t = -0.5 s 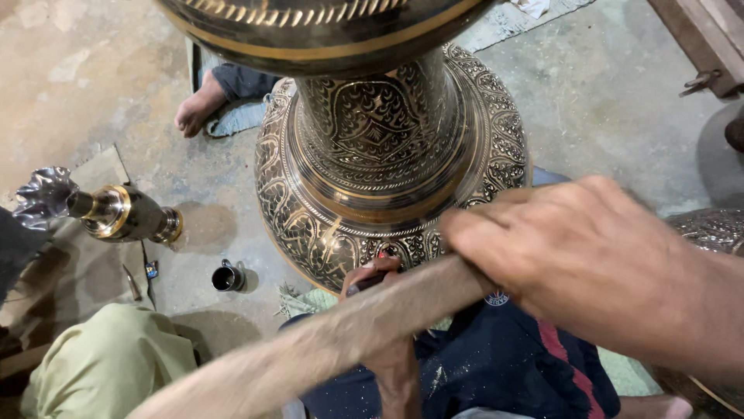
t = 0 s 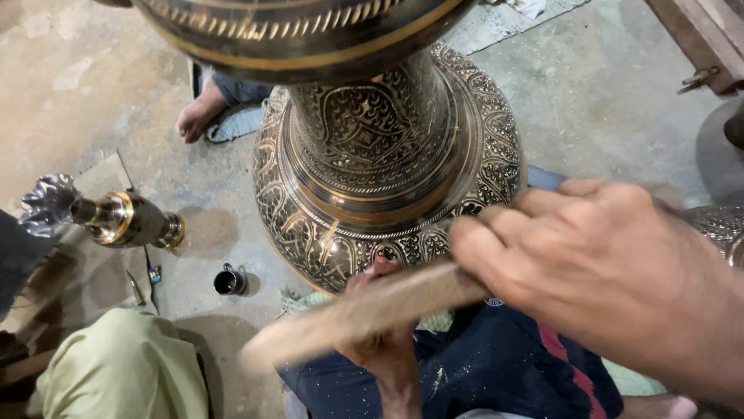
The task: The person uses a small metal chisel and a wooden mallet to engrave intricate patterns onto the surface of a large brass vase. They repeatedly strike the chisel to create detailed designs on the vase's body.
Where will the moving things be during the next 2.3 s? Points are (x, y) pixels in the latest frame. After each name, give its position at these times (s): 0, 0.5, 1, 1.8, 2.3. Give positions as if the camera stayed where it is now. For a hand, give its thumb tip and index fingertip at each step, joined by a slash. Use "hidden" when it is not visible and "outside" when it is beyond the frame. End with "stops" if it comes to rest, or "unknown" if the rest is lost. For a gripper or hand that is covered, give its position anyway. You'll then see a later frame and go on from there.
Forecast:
flat wooden mallet: (378, 308) (375, 357) (547, 253) (571, 200) (471, 204)
small metal chisel: (367, 288) (368, 290) (284, 371) (380, 224) (387, 237)
left hand: (400, 289)/(373, 273) (391, 289)/(368, 270) (292, 345)/(278, 340) (393, 242)/(386, 215) (391, 251)/(390, 229)
right hand: (504, 271)/(487, 240) (491, 273)/(472, 243) (535, 293)/(550, 276) (586, 293)/(594, 253) (568, 242)/(544, 176)

